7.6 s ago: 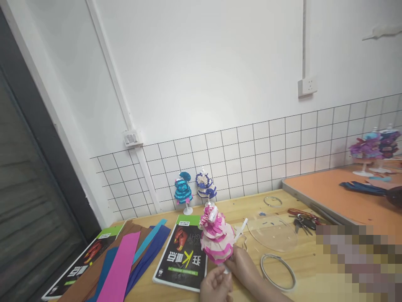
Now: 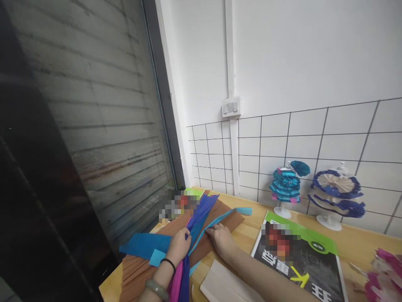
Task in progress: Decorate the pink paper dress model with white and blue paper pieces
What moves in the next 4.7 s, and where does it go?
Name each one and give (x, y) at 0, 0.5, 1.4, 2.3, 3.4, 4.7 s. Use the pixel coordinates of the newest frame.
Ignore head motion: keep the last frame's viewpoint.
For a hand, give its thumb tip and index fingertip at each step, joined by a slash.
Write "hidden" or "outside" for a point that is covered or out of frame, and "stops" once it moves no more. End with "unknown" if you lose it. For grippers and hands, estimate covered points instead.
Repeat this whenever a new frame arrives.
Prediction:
bunch of colored crepe paper strips: (187, 241) (188, 241) (187, 241) (186, 242) (188, 243) (195, 244)
left hand: (188, 236)/(191, 237) (193, 239)/(193, 242) (195, 236)/(193, 244) (188, 241)/(191, 230) (189, 247)/(194, 233) (201, 251)/(199, 246)
right hand: (210, 234)/(206, 235) (211, 231)/(212, 232) (211, 228)/(210, 233) (222, 241)/(215, 239) (216, 237)/(208, 229) (221, 231)/(221, 235)

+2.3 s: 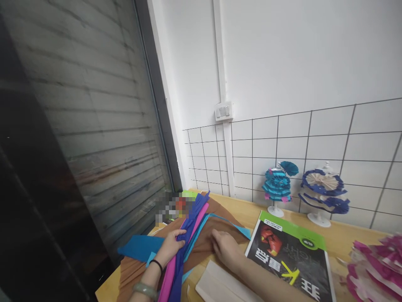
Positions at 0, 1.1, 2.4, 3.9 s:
bunch of colored crepe paper strips: (182, 243) (185, 244) (192, 245) (178, 237)
left hand: (184, 242)/(187, 231) (185, 249)/(190, 234) (197, 252)/(195, 247) (188, 231)/(187, 240)
right hand: (217, 241)/(210, 240) (212, 237)/(204, 230) (216, 231)/(216, 235) (199, 243)/(201, 246)

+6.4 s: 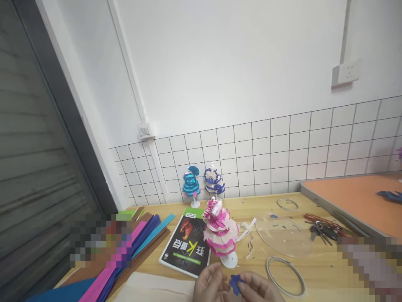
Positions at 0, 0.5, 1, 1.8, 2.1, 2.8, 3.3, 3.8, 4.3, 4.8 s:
pink paper dress model: (220, 231) (220, 231) (220, 231) (220, 231) (220, 231) (220, 231) (220, 231) (220, 231) (221, 231) (229, 216)

